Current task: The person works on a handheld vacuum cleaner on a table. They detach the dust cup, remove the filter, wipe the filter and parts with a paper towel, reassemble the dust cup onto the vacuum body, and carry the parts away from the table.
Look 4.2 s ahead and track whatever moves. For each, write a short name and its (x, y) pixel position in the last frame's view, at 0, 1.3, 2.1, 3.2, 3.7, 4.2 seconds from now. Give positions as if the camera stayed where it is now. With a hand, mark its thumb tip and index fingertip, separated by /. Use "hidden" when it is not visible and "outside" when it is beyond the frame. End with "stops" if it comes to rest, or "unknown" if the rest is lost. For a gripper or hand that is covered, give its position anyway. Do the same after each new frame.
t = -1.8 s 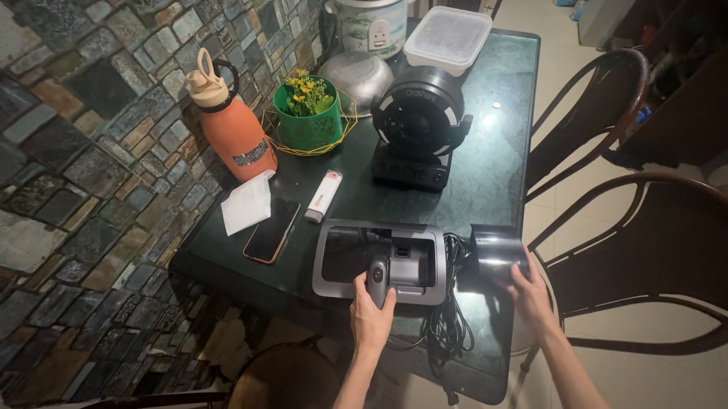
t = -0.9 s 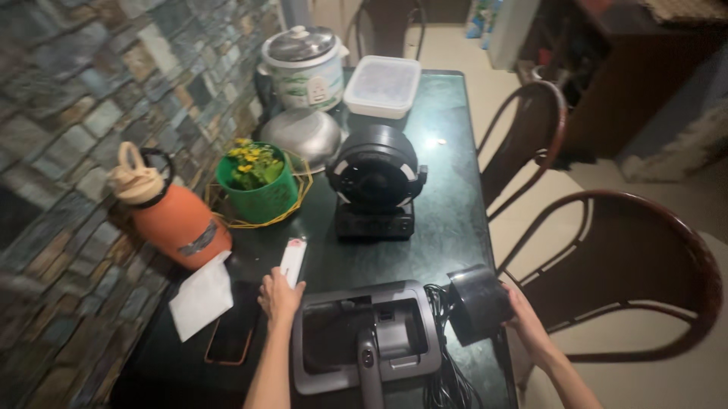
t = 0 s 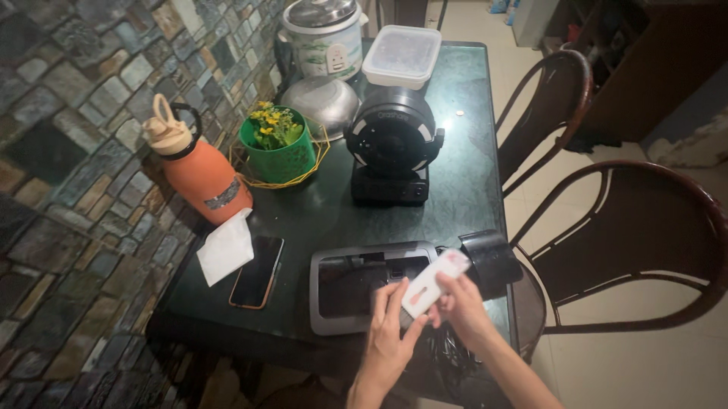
gray handheld vacuum cleaner: (370, 287) (343, 283) (342, 299) (374, 295) (382, 306) (404, 319)
white cleaning brush: (433, 284) (456, 337) (467, 311) (452, 352) (464, 376) (489, 400)
left hand: (422, 318)/(401, 278) (375, 336)/(361, 334) (381, 345)/(370, 352) (430, 342)/(398, 348) (442, 345)/(408, 345) (468, 357)/(444, 348)
right hand: (443, 274)/(433, 275) (474, 311)/(469, 311) (470, 328)/(507, 303) (467, 371)/(461, 348) (507, 386)/(479, 351) outside/(493, 404)

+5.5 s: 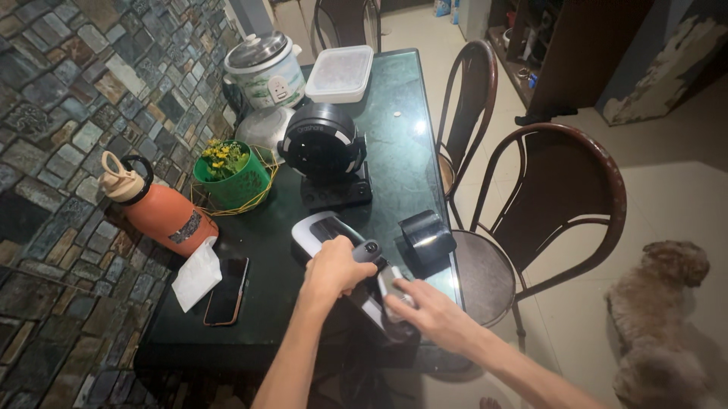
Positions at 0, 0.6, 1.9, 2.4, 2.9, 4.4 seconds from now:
gray handheld vacuum cleaner: (357, 275) (364, 273) (355, 281) (347, 277) (344, 272) (334, 278)
white cleaning brush: (395, 291) (396, 295) (432, 252) (406, 248) (383, 245) (357, 255)
left hand: (372, 270)/(354, 270) (376, 273)/(360, 270) (345, 279)/(335, 281) (354, 273)/(343, 278) (348, 264)/(336, 274) (325, 270)/(321, 280)
right hand: (411, 310)/(390, 294) (405, 314)/(386, 290) (439, 259)/(454, 228) (375, 278)/(388, 262) (389, 263)/(407, 254) (366, 250)/(387, 239)

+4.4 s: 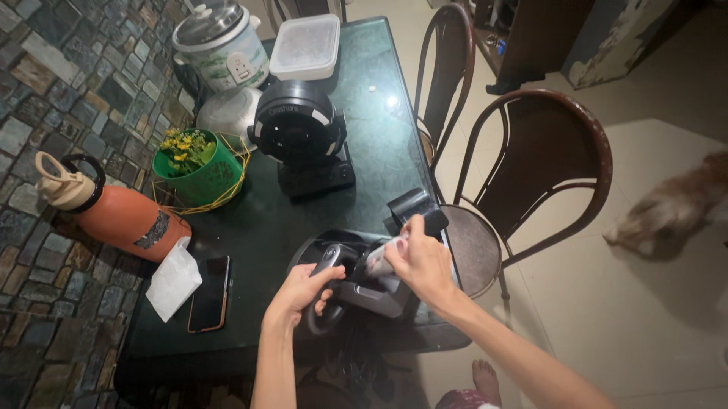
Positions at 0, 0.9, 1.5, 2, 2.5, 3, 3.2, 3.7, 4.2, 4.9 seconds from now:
gray handheld vacuum cleaner: (353, 276) (347, 275) (335, 273) (332, 273) (334, 275) (331, 270) (330, 269) (325, 268) (321, 266) (317, 254)
white cleaning brush: (387, 254) (428, 218) (409, 281) (374, 243) stops
small round black filter: hidden hidden hidden hidden hidden (353, 212) (386, 192) (406, 214) (404, 226) (406, 241)
left hand: (342, 269)/(339, 280) (322, 275)/(327, 280) (298, 279)/(308, 290) (302, 283)/(311, 293) (307, 278)/(315, 287) (299, 278)/(309, 287) (296, 278)/(307, 287) (304, 281)/(307, 287) (300, 282)/(305, 287) (276, 269)/(291, 278)
right hand: (386, 244)/(406, 230) (461, 210)/(465, 206) (420, 283)/(431, 275) (384, 249)/(389, 239) (347, 263)/(345, 253) (359, 216)/(359, 209) (392, 193)/(394, 191) (414, 223)/(414, 214) (413, 233)/(416, 230) (409, 245)/(410, 244)

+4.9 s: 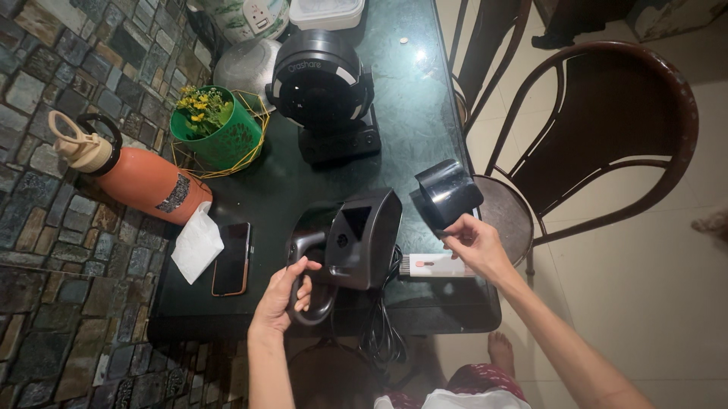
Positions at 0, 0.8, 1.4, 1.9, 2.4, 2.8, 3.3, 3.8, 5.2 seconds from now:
small round black filter: (441, 233) (408, 239) hidden hidden hidden hidden hidden hidden hidden
left hand: (302, 260)/(317, 268) (313, 261)/(325, 269) (322, 257)/(333, 266) (335, 247)/(343, 258) (339, 245)/(346, 256) stops
right hand: (445, 238)/(446, 237) (416, 243)/(424, 247) (364, 224)/(358, 222) (366, 223)/(369, 215) (369, 232)/(370, 227) (369, 228)/(367, 228) (367, 231)/(368, 223) (367, 213)/(366, 203) (370, 216)/(366, 199)

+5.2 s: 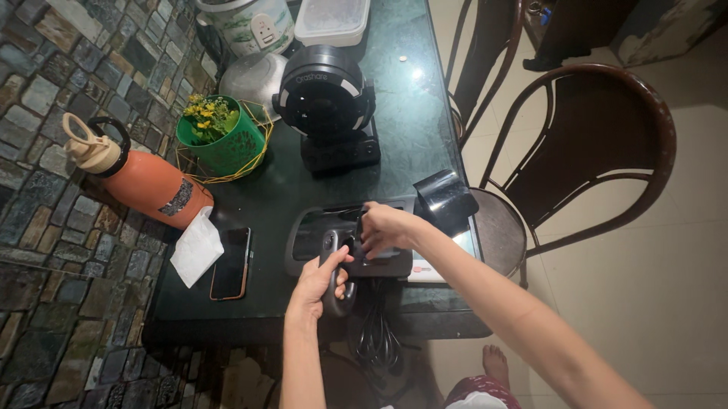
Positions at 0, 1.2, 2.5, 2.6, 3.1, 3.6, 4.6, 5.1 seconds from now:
gray handheld vacuum cleaner: (348, 242) (353, 238) (353, 239) (353, 239) (353, 239) (353, 239) (353, 239) (373, 211)
white cleaning brush: (428, 272) (480, 213) (389, 245) (386, 243) (367, 236) (361, 232) (355, 190) (422, 143)
left hand: (344, 250)/(349, 261) (356, 240)/(349, 252) (371, 230)/(371, 223) (370, 231)/(369, 223) (344, 227)/(346, 217) (341, 227)/(338, 208) (346, 205)/(329, 199) (362, 236)/(339, 241)
right hand: (370, 223)/(367, 207) (495, 232)/(484, 208) (429, 277)/(407, 237) (429, 274)/(407, 238) (417, 258)/(399, 227) (405, 256)/(390, 219) (384, 177)/(376, 155) (423, 139)/(404, 101)

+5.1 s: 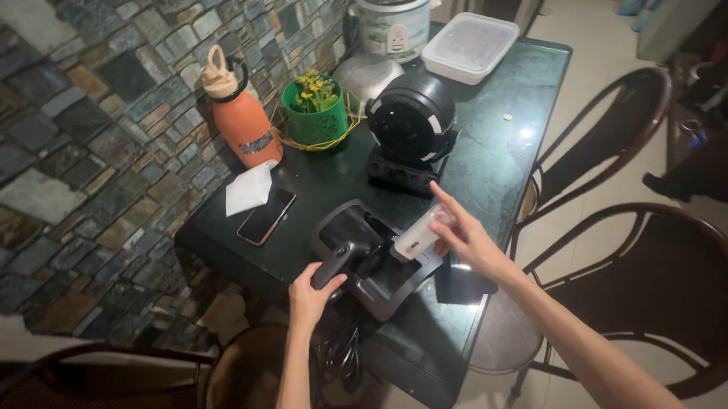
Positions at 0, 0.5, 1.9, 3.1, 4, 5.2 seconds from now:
gray handheld vacuum cleaner: (371, 257) (355, 277) (366, 288) (364, 283) (364, 289) (363, 291)
white cleaning brush: (422, 233) (423, 259) (395, 310) (405, 303) (385, 313) (358, 319)
left hand: (344, 275)/(325, 267) (351, 275)/(328, 262) (367, 279)/(353, 265) (361, 277)/(348, 261) (339, 293)/(327, 274) (317, 316)/(306, 302)
right hand: (432, 227)/(435, 184) (434, 270)/(434, 246) (409, 318)/(393, 300) (413, 300)/(387, 290) (392, 317)/(374, 318) (369, 323)/(360, 320)

